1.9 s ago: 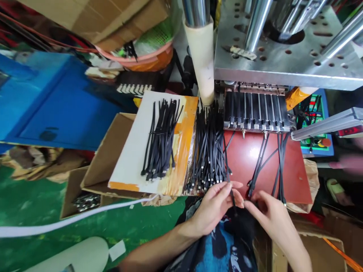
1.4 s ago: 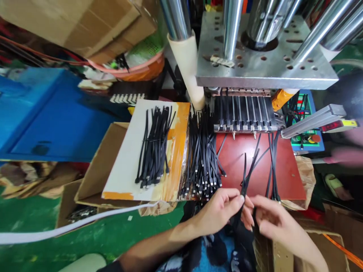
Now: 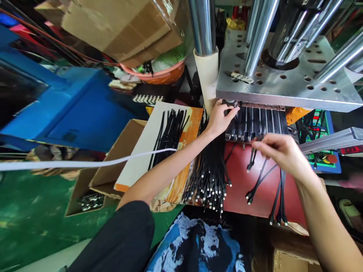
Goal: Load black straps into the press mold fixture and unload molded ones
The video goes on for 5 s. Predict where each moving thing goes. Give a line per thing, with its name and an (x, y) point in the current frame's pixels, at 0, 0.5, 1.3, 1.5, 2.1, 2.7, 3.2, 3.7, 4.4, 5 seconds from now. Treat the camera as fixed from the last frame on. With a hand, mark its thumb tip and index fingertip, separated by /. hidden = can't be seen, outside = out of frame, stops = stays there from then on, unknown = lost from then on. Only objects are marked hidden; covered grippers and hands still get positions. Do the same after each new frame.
black strap 1: (250, 155) (246, 126) (247, 125) (246, 121) (245, 132) (247, 123) stops
black strap 2: (254, 153) (252, 126) (256, 126) (254, 121) (252, 132) (254, 124) stops
black strap 3: (260, 176) (260, 176) (260, 176) (260, 176) (260, 176) (231, 177) (245, 180) (240, 178) (245, 183) (262, 190)
black strap 4: hidden hidden hidden hidden hidden (263, 170) (263, 170) (263, 178) (261, 235) (285, 203)
left hand: (237, 111)/(237, 111) (239, 145)/(248, 138) (250, 150)/(253, 135) (250, 153)/(254, 134) (251, 108)/(248, 110) (228, 220)/(233, 195) (250, 193)/(248, 201) (246, 189)/(244, 197) (249, 193)/(245, 204) (261, 206)/(265, 202)
right hand: (250, 147)/(259, 157) (247, 115)/(251, 122) (248, 117)/(249, 116) (260, 128)/(253, 120) (259, 102)/(255, 98) (240, 202)/(241, 207) (254, 205)/(256, 216) (248, 204)/(250, 217) (246, 217)/(241, 203) (256, 202)/(254, 213)

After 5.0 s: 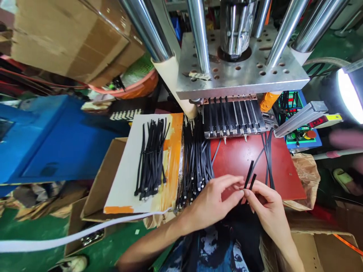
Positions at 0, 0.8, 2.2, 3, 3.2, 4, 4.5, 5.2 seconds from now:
black strap 3: (248, 178) (234, 188) (235, 116) (239, 119) (240, 122) (236, 116) stops
black strap 4: (252, 184) (238, 185) (243, 116) (247, 120) (248, 123) (243, 115) stops
black strap 5: (258, 159) (258, 159) (258, 159) (258, 159) (258, 159) (232, 202) (239, 183) (250, 179)
black strap 6: hidden hidden hidden hidden hidden (249, 168) (250, 189) (254, 184)
left hand: (245, 192)/(250, 188) (247, 171)/(249, 172) (240, 142)/(244, 127) (240, 111)/(238, 103) (239, 103)/(236, 99) (230, 190)/(240, 189) (242, 195)/(250, 199) (255, 182)/(257, 177)
right hand: (242, 190)/(243, 201) (236, 182)/(236, 190) (239, 108)/(240, 105) unknown

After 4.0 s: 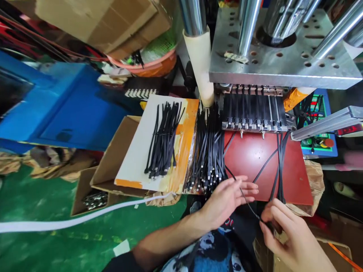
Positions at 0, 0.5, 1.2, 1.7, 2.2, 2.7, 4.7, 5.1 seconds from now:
black strap 5: (243, 195) (249, 178) (261, 176) (256, 184) (252, 180) (272, 120) (271, 113) (271, 113)
black strap 6: (264, 165) (263, 186) (275, 181) (271, 186) (263, 177) (280, 119) (278, 113) (278, 113)
left hand: (243, 183)/(250, 184) (253, 190)/(258, 196) (273, 180)/(273, 175) (285, 179)/(277, 174) (277, 154)/(268, 157) (267, 102)/(266, 96) (194, 204)/(204, 196) (203, 195)/(205, 194)
right hand: (262, 220)/(264, 226) (255, 215)/(257, 226) (256, 192)/(254, 201) (260, 184)/(260, 183) (252, 175)/(254, 183) (278, 111)/(283, 121) (283, 90)/(279, 91) (323, 192)/(324, 191)

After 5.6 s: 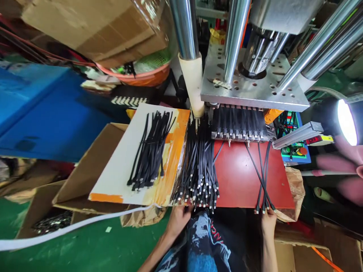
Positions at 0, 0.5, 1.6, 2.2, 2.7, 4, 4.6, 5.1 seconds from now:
black strap 7: (260, 178) (260, 178) (260, 175) (246, 175) stops
black strap 8: (261, 178) (261, 178) (265, 170) (249, 179) stops
left hand: (191, 206)/(191, 213) (192, 205)/(192, 212) (174, 192)/(174, 183) (176, 192)/(173, 179) (176, 193)/(175, 181) (176, 191)/(179, 182) stops

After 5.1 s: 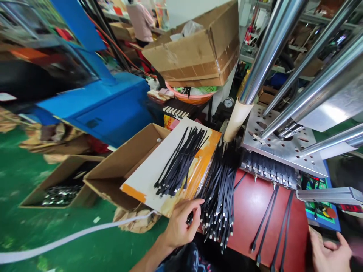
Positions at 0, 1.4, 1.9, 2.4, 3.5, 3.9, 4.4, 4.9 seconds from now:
set of black straps joined by a runner: (268, 168) (268, 168) (268, 168) (268, 168) (261, 159) (270, 162) (272, 236) (262, 248)
left hand: (196, 210)/(204, 203) (199, 210)/(206, 207) (199, 210)/(205, 207) (198, 207)/(205, 204) (198, 210)/(204, 205) (201, 221)/(208, 206) (267, 271)/outside outside

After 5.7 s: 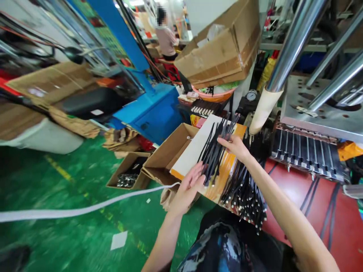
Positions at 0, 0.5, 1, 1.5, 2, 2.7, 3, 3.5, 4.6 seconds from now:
black strap 7: (307, 196) (307, 196) (309, 202) (329, 216) (321, 212) (293, 178) (287, 151) (284, 143) (280, 150)
black strap 9: hidden (263, 194) (283, 196) (307, 214) (299, 213) (282, 179) (278, 162) (277, 143) (273, 149)
left hand: (205, 178)/(203, 164) (240, 205)/(244, 198) (289, 219)/(290, 233) (314, 244)/(313, 267) (323, 204)/(317, 208) (290, 143)/(288, 145) (276, 133)/(280, 127) (272, 158)/(283, 154) (286, 132)/(285, 129)
right hand: (219, 139)/(221, 143) (270, 210)/(271, 218) (293, 231)/(299, 244) (307, 258)/(295, 243) (295, 219)/(288, 223) (280, 206)/(286, 222) (288, 139)/(288, 148) (283, 136)/(284, 139) (296, 131)/(288, 126)

